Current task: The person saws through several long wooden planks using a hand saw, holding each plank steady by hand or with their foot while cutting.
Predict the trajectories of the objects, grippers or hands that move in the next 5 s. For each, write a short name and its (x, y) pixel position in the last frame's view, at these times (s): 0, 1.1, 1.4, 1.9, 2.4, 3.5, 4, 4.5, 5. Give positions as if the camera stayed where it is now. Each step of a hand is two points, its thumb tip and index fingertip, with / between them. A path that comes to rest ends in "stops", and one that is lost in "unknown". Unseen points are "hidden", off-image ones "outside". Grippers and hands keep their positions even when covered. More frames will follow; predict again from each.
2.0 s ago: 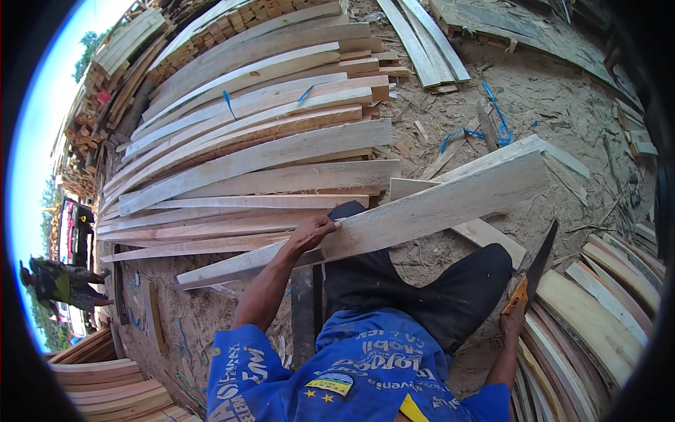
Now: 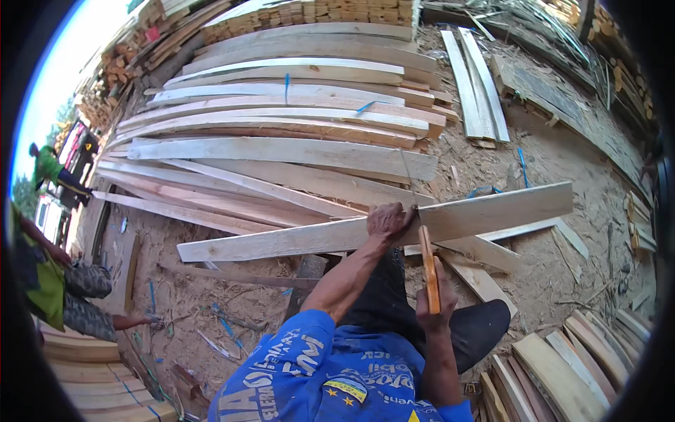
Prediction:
hand saw with orange handle: (424, 237) (433, 237) (436, 236) (438, 245) (438, 246) (434, 239) (433, 246) stops
long pale wooden plank: (380, 230) (345, 232) (349, 228) (356, 230) stops
left hand: (413, 209)/(398, 217) (425, 213)/(412, 215) (427, 215)/(413, 217) (432, 222)/(417, 222) (432, 224)/(417, 224) (430, 219)/(415, 222) stops
right hand: (422, 304)/(437, 276) (432, 283)/(448, 254) (430, 292)/(448, 264) (428, 310)/(451, 283) (427, 310)/(448, 284) (425, 302)/(447, 275) (419, 303)/(442, 282) (417, 304)/(439, 284) (415, 303)/(436, 284)

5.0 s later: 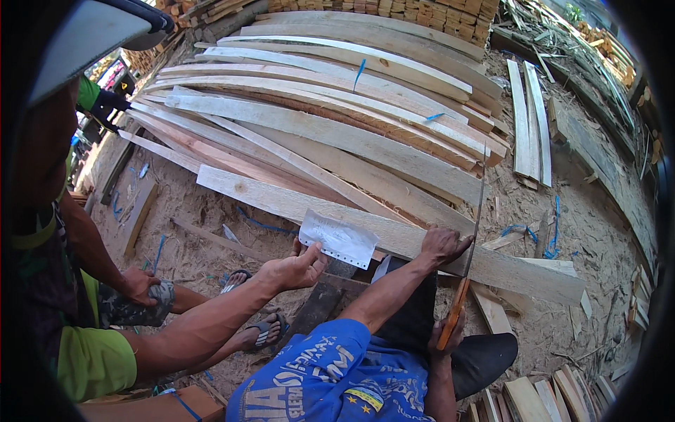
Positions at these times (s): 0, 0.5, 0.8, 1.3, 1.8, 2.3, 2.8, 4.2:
hand saw with orange handle: (466, 272) (465, 271) (466, 272) (463, 270) (463, 268) (484, 270) (458, 341) (471, 324)
long pale wooden plank: (394, 238) (392, 236) (393, 237) (393, 237) (394, 238) (411, 247) (422, 247) (398, 236)
right hand: (439, 323)/(464, 307) (438, 322)/(462, 307) (438, 323)/(462, 308) (436, 322)/(460, 307) (437, 321)/(461, 306) (457, 324)/(485, 305) (431, 389)/(461, 371) (454, 361)/(481, 333)

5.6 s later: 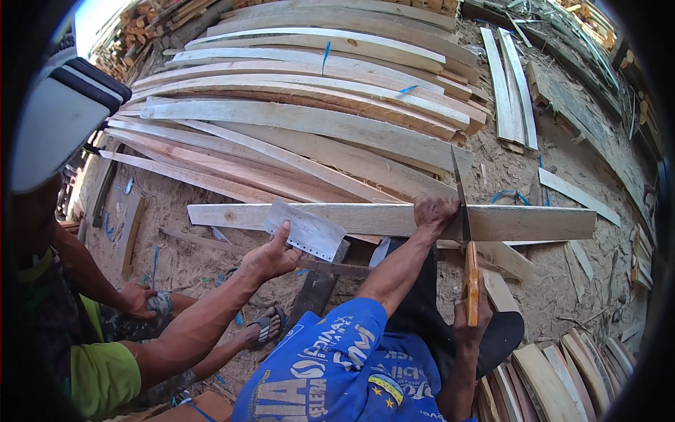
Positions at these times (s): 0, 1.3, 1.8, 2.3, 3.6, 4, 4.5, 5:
hand saw with orange handle: (468, 241) (469, 245) (467, 259) (457, 289) (462, 299) (468, 252) (468, 248) (522, 329)
long pale wooden plank: (392, 219) (397, 217) (397, 216) (406, 220) (414, 219) (410, 215) (340, 222) (320, 245)
left hand: (460, 198)/(447, 206) (454, 197)/(445, 207) (456, 198)/(446, 207) (447, 195)/(436, 203) (445, 199)/(435, 208) (447, 194)/(437, 202) (448, 204)/(436, 211) (415, 245)/(403, 235)
right hand: (466, 306)/(486, 275) (458, 314)/(480, 284) (453, 330)/(476, 302) (442, 354)/(467, 326) (443, 356)/(468, 331) (453, 300)/(474, 273) (458, 311)/(477, 288) (507, 356)/(517, 339)

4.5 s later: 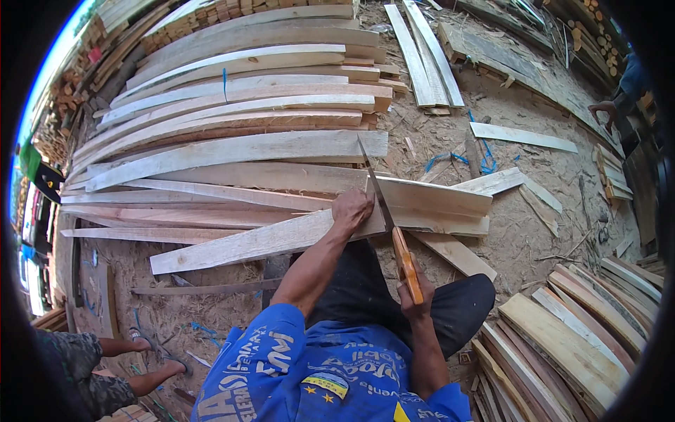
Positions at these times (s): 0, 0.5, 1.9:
hand saw with orange handle: (393, 227) (497, 281) hidden
long pale wooden plank: (269, 241) (255, 268) (454, 46)
left hand: (366, 190)/(359, 200) (340, 241)/(327, 234) (363, 223)/(358, 207)
right hand: (405, 291)/(417, 263) (491, 312)/(495, 292) (519, 199)/(510, 190)

